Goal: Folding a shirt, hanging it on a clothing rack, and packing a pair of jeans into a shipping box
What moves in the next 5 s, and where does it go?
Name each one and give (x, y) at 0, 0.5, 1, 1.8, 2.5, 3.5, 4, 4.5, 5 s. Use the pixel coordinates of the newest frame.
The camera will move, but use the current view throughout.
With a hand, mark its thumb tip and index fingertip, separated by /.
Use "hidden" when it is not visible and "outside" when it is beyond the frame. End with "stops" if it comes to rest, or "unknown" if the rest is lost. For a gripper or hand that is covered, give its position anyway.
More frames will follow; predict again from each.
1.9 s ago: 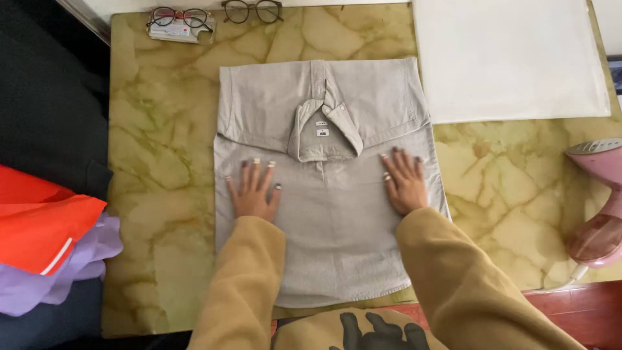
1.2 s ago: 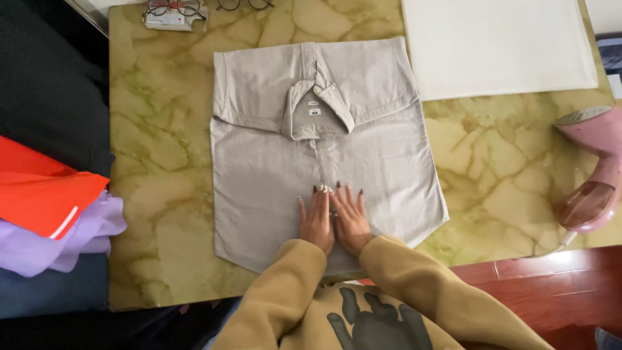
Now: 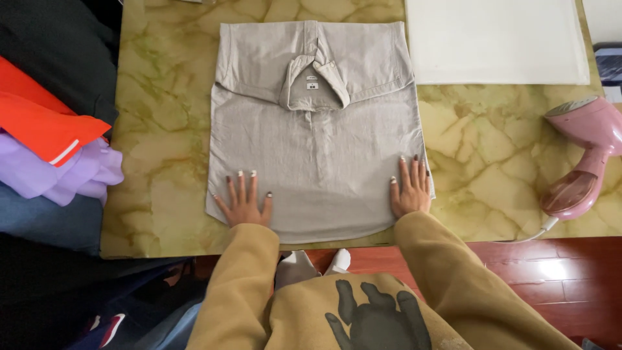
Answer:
light grey short-sleeved shirt: (316, 134) (316, 134) (316, 134) (316, 134) (311, 186) (312, 193) (317, 188) (315, 188) (313, 177)
left hand: (269, 196)/(255, 176) (261, 173)/(247, 155) (299, 157)/(299, 134) (254, 148)/(234, 122) (251, 204)/(230, 181) (224, 201)/(223, 193) (211, 168)/(209, 167) (225, 151)/(212, 138) (215, 91)/(230, 102)
right hand: (392, 181)/(401, 160) (371, 165)/(379, 145) (332, 149)/(326, 128) (372, 137)/(380, 119) (375, 193)/(383, 174) (410, 202)/(402, 197) (421, 172)/(417, 179) (407, 145)/(404, 141) (420, 75)/(402, 92)

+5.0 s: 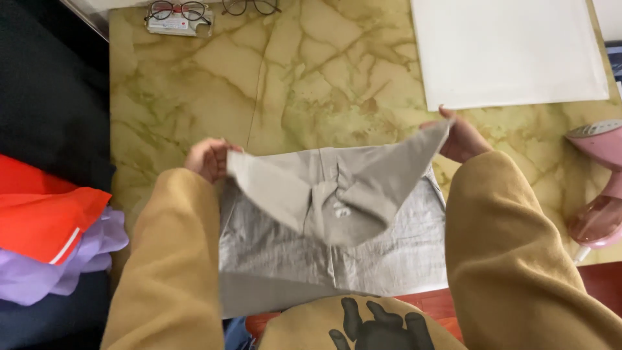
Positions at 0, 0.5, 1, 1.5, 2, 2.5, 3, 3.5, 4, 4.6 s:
light grey short-sleeved shirt: (332, 219) (330, 182) stops
left hand: (224, 140)/(240, 149) (233, 134)/(210, 113) (319, 265)/(317, 233) (338, 289)/(340, 256) (262, 268)/(252, 242) (343, 278)/(345, 246) (323, 256)/(327, 226) (267, 225)/(248, 203) (320, 219)/(320, 192) (265, 207)/(269, 190)
right hand: (441, 107)/(422, 125) (443, 113)/(440, 109) (394, 238)/(390, 217) (352, 290)/(343, 269) (418, 245)/(419, 220) (343, 262)/(337, 240) (361, 238)/(351, 215) (404, 204)/(407, 180) (350, 209)/(344, 187) (404, 173)/(399, 170)

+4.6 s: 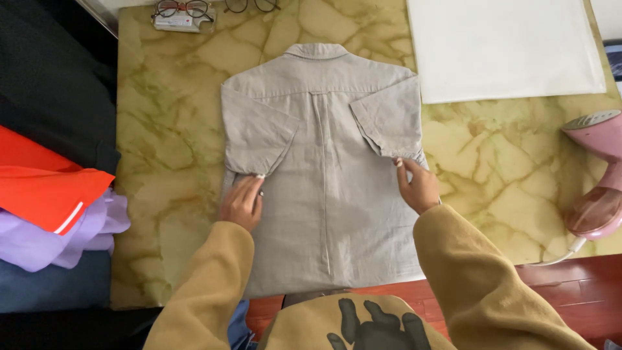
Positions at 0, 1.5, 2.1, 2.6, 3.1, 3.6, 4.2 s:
light grey short-sleeved shirt: (326, 175) (341, 197) (339, 195) (332, 190) (336, 195) stops
left hand: (259, 196)/(263, 179) (273, 230)/(258, 207) (275, 209)/(276, 192) (183, 218)/(169, 228) (258, 187)/(241, 159) (235, 181)/(227, 161) (203, 187)/(185, 166)
right hand: (396, 164)/(391, 161) (402, 210)/(412, 185) stops

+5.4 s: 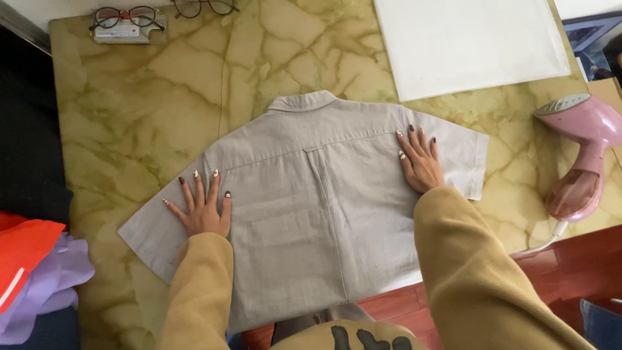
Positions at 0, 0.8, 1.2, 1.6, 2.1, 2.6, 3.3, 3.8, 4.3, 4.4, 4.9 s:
left hand: (228, 198)/(217, 176) (208, 204)/(195, 183) (180, 212)/(157, 191) (342, 290)/(342, 251) (297, 265)/(290, 237) (318, 259)/(319, 232) (274, 215)/(266, 191) (328, 207)/(329, 182) (270, 188)/(270, 165) (261, 188)/(261, 166) (309, 163)/(303, 136)
right hand: (401, 156)/(398, 135) (446, 148)/(459, 132) (451, 140)/(467, 123) (346, 276)/(338, 256) (391, 236)/(387, 213) (361, 247)/(352, 223) (382, 191)/(381, 163) (332, 197)/(323, 175) (382, 156)/(379, 134) (388, 152)/(388, 128) (319, 156)/(310, 134)

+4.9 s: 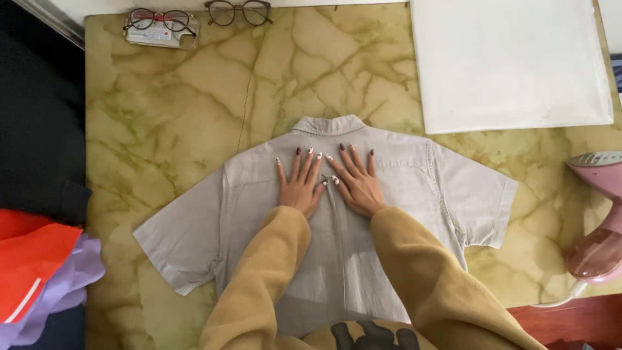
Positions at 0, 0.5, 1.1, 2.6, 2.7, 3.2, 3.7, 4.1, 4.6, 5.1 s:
light grey short-sleeved shirt: (335, 228) (335, 228) (334, 226) outside outside outside outside outside outside outside
left hand: (323, 185)/(320, 158) (277, 162)/(265, 135) (279, 150)/(268, 147) outside outside outside outside outside outside outside
right hand: (334, 181)/(328, 158) (376, 147)/(388, 124) (381, 144)/(395, 136) outside outside outside outside outside outside outside

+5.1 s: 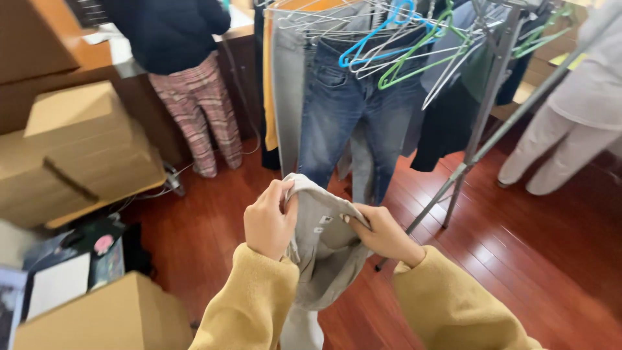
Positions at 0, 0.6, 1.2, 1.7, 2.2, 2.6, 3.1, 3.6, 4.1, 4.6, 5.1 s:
light grey short-sleeved shirt: (323, 251) (336, 183) (351, 143) (335, 123) (327, 126) (329, 134) (326, 131) (317, 125) (307, 115) (309, 92) (301, 109)
white wire hanger: (451, 70) (451, 70) (451, 70) (448, 52) (421, 51) (415, 84) (373, 128) (352, 122) (339, 116) (342, 112) (343, 103)
left hand: (293, 194)/(292, 187) (324, 135)/(325, 127) (347, 107)/(349, 98) (349, 92)/(351, 83) (348, 94)/(350, 85) (349, 93)/(351, 84) (336, 80)/(335, 75) (340, 94)/(340, 85) (327, 91)/(333, 81) (317, 57)/(329, 44) (315, 63)/(313, 64)
right hand: (349, 222)/(346, 223) (428, 118)/(433, 105) (440, 85)/(458, 71) (434, 81)/(448, 66) (410, 82)/(429, 77) (403, 129)/(414, 127) (381, 172)/(375, 165) (367, 161)/(364, 161) (335, 151)/(339, 145) (340, 148)/(342, 141) (398, 156)/(382, 159)

